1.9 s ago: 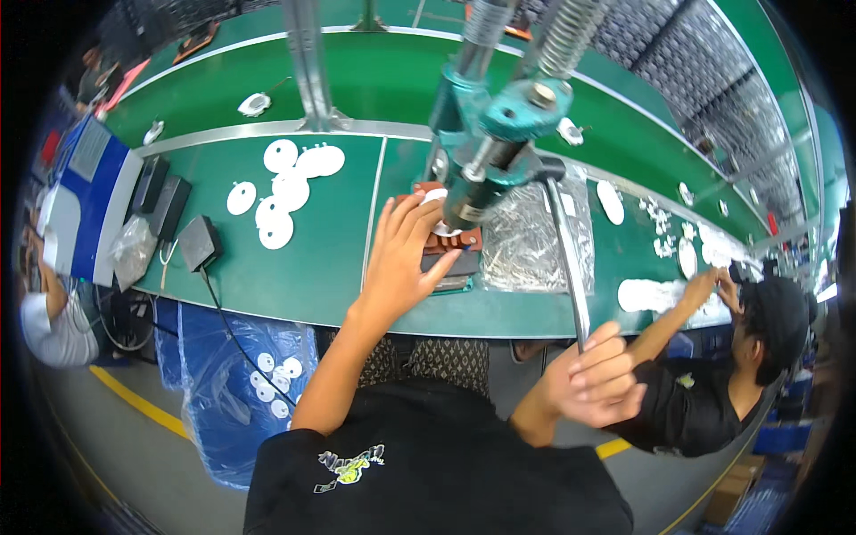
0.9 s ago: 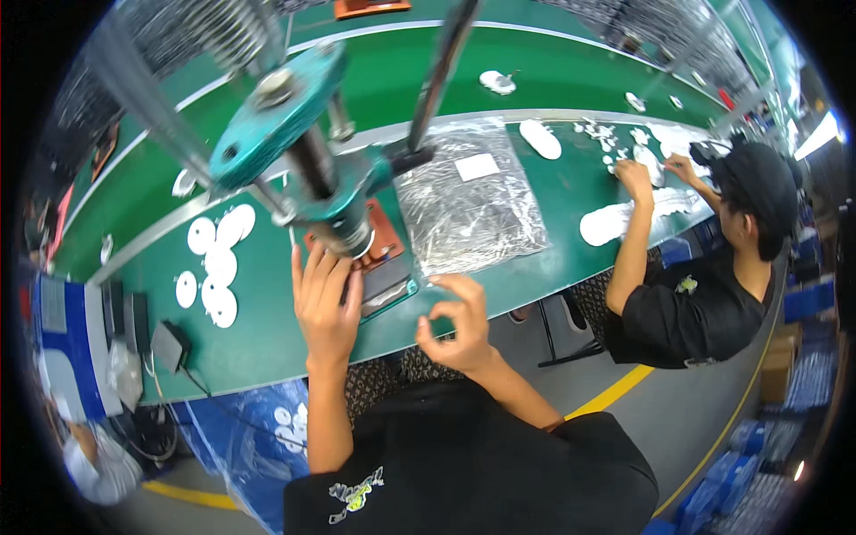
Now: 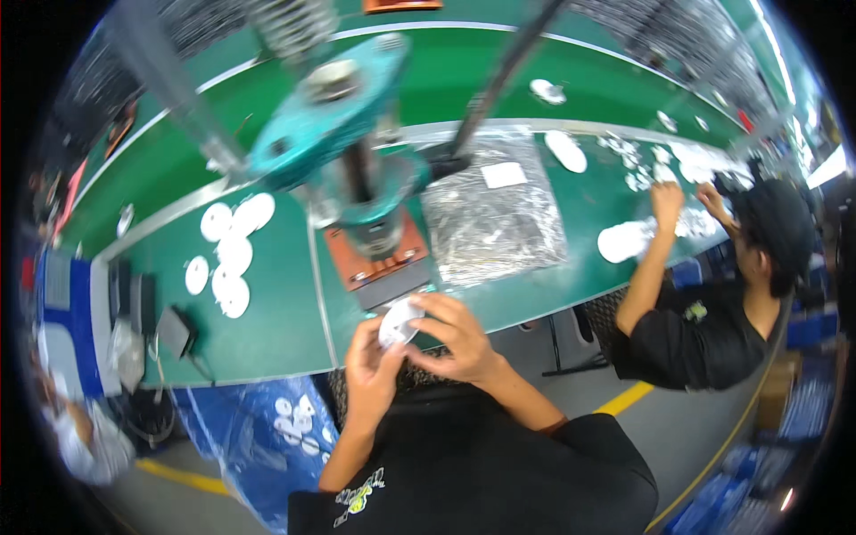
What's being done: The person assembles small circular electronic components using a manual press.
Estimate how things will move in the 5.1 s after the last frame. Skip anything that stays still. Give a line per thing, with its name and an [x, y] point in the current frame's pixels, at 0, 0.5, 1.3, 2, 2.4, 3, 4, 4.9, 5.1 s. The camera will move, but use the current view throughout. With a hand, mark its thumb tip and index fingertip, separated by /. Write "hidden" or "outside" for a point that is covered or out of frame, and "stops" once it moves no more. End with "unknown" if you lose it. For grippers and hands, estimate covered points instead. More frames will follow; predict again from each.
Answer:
steel press lever with red knob: [512, 60] [512, 60] [512, 60] [512, 60] [512, 60] [512, 60] [512, 60] [549, 224] [535, 250]
white round plastic disc: [400, 324] [586, 166] [576, 166] stops
white round plastic disc: [234, 298] [226, 297] [306, 311] [307, 321] [316, 331] [315, 330] [305, 327] [362, 247] [388, 221]
thin metal pin: hidden hidden hidden [475, 265] [343, 344] [323, 333] [322, 343] hidden hidden
left hand: [402, 344]/[394, 317] [236, 303]/[215, 291] [276, 309]/[286, 312] [322, 336]/[311, 316] [338, 348]/[323, 321] [338, 345]/[322, 320] [326, 349]/[314, 327] [396, 259]/[359, 229] [416, 256]/[380, 215]
right hand: [409, 345]/[418, 321] [574, 170]/[592, 162] [477, 271]/[480, 265] [490, 258]/[482, 248] [359, 334]/[360, 328] [328, 338]/[328, 329] [359, 369]/[351, 348] [710, 298]/[646, 276] [633, 358]/[583, 383]

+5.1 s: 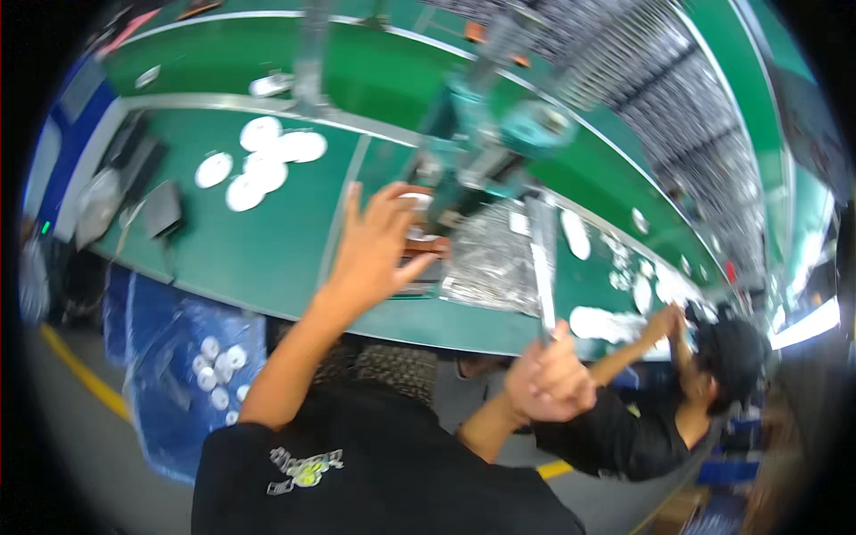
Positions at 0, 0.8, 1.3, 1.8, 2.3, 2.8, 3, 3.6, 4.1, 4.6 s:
steel press lever with red knob: [543, 278] [622, 139] stops
white round plastic disc: [420, 214] [411, 316] [582, 254] [579, 243] stops
white round plastic disc: [245, 194] [245, 194] [238, 202] [244, 230] [263, 246] [278, 261] [292, 271] [292, 277] [292, 274] [413, 245]
thin metal pin: hidden hidden hidden hidden hidden [460, 304] [407, 300] [304, 283] hidden hidden
left hand: [424, 256]/[413, 207] [416, 351]/[405, 309] [244, 211]/[231, 180] [228, 234]/[232, 217] [258, 244]/[248, 227] [286, 283]/[276, 254] [298, 292]/[292, 265] [306, 300]/[303, 273] [298, 299]/[295, 276] [400, 278]/[411, 255]
right hand: [596, 385]/[545, 402] [396, 331]/[422, 314] [570, 251]/[583, 249] [542, 265]/[554, 263] [468, 289]/[470, 281] [464, 299]/[466, 278] [410, 302]/[416, 283] [312, 285]/[314, 274] [299, 298]/[298, 280] [420, 327]/[419, 315]

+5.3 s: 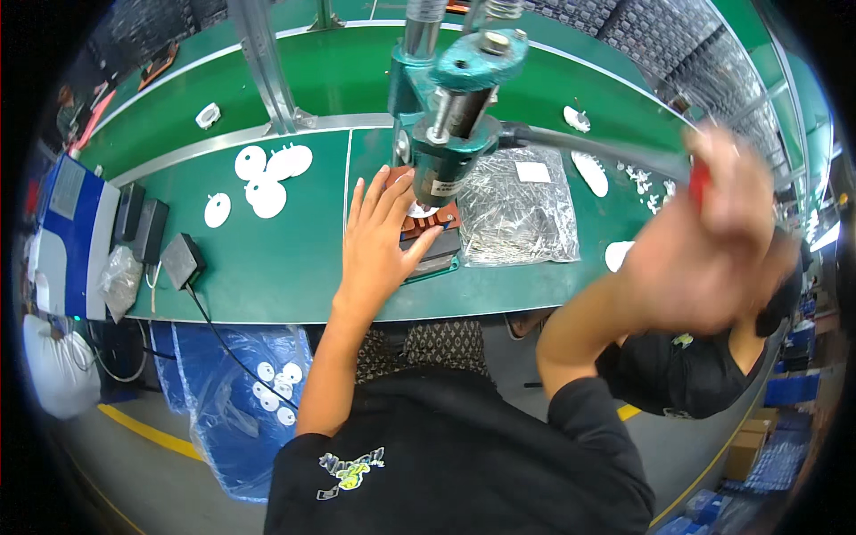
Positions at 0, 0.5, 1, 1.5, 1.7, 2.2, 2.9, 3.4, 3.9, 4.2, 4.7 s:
steel press lever with red knob: [609, 150] [605, 104] [549, 68] stops
white round plastic disc: [423, 203] [423, 215] [470, 241] [596, 191] stops
white round plastic disc: [269, 199] [269, 199] [269, 199] [263, 197] [264, 202] [269, 203] [290, 269] [291, 264] [315, 279] [329, 287] [327, 285]
thin metal pin: hidden hidden hidden hidden hidden hidden hidden hidden [501, 260] [370, 311] [339, 295]
left hand: [430, 228]/[413, 188] [420, 240]/[416, 212] [386, 277]/[389, 253] [294, 214]/[276, 191] [278, 219]/[272, 202] [274, 216]/[269, 195] [269, 260]/[264, 248] [306, 276]/[286, 254] [325, 301]/[319, 274] [348, 312]/[342, 284] [348, 310]/[341, 283]
right hand: [774, 267]/[704, 209] [718, 260]/[709, 214] [461, 266]/[490, 243] [585, 196]/[598, 188] [586, 194]/[599, 185] [491, 244]/[494, 237] [494, 245]/[497, 232] [500, 243]/[501, 234] [501, 264]/[501, 258] [386, 311]/[377, 303] [348, 301]/[345, 283]

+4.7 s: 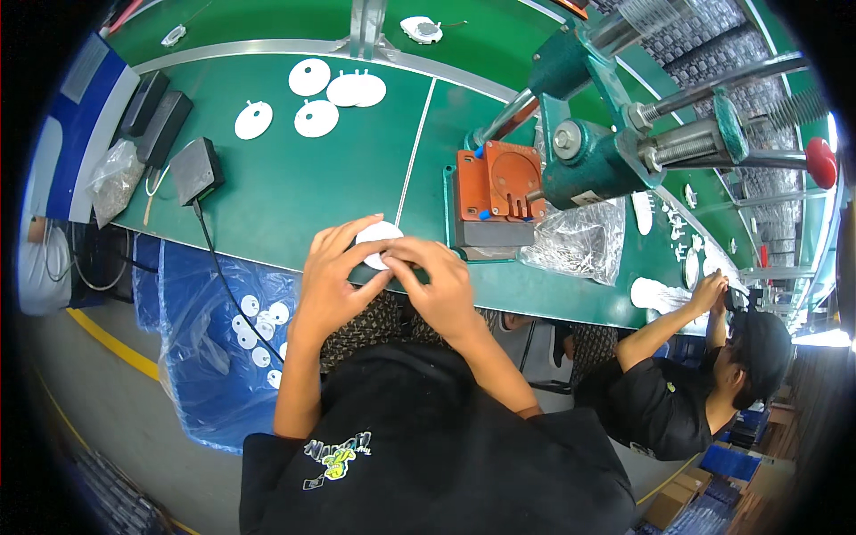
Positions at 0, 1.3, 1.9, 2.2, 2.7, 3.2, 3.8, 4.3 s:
steel press lever with red knob: [760, 158] [710, 214] [688, 130] stops
white round plastic disc: [380, 243] [506, 175] [484, 256] [512, 283] [640, 227] [633, 224] [641, 225] [641, 225]
white round plastic disc: [253, 120] [253, 120] [253, 120] [253, 120] [243, 122] [249, 133] [308, 198] [374, 244]
left hand: [385, 272]/[387, 241] [503, 215]/[500, 176] [489, 274]/[480, 233] [497, 306]/[497, 279] [264, 133]/[262, 106] [249, 134]/[251, 112] [286, 172]/[293, 166] [383, 263]/[364, 209]
right hand: [391, 264]/[393, 243] [788, 342]/[791, 287] [527, 300]/[556, 290] [485, 293]/[521, 281] [633, 223]/[649, 227] [624, 218]/[641, 219] [537, 241]/[540, 234] [560, 256]/[560, 251]

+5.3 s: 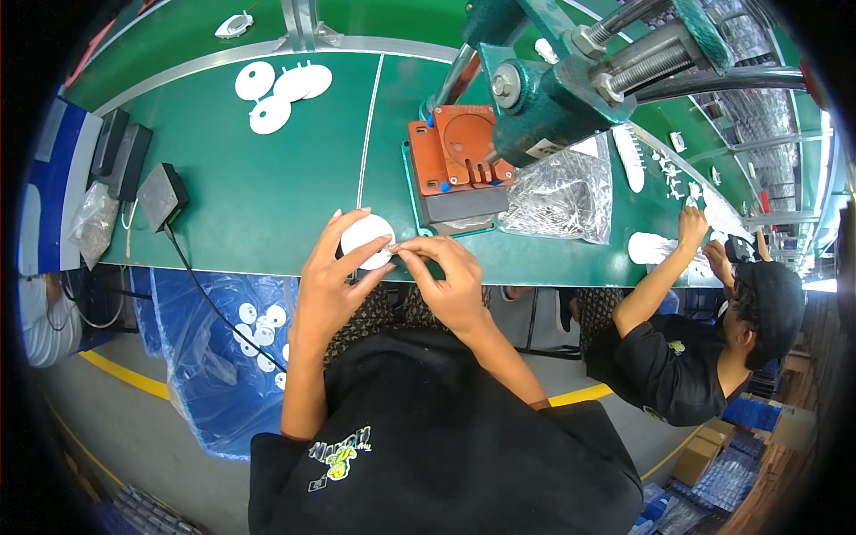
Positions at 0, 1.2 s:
white round plastic disc: [366, 241] [482, 154]
left hand: [385, 269]/[383, 237] [475, 184]/[460, 136]
right hand: [403, 255]/[407, 245] [732, 111]/[778, 125]

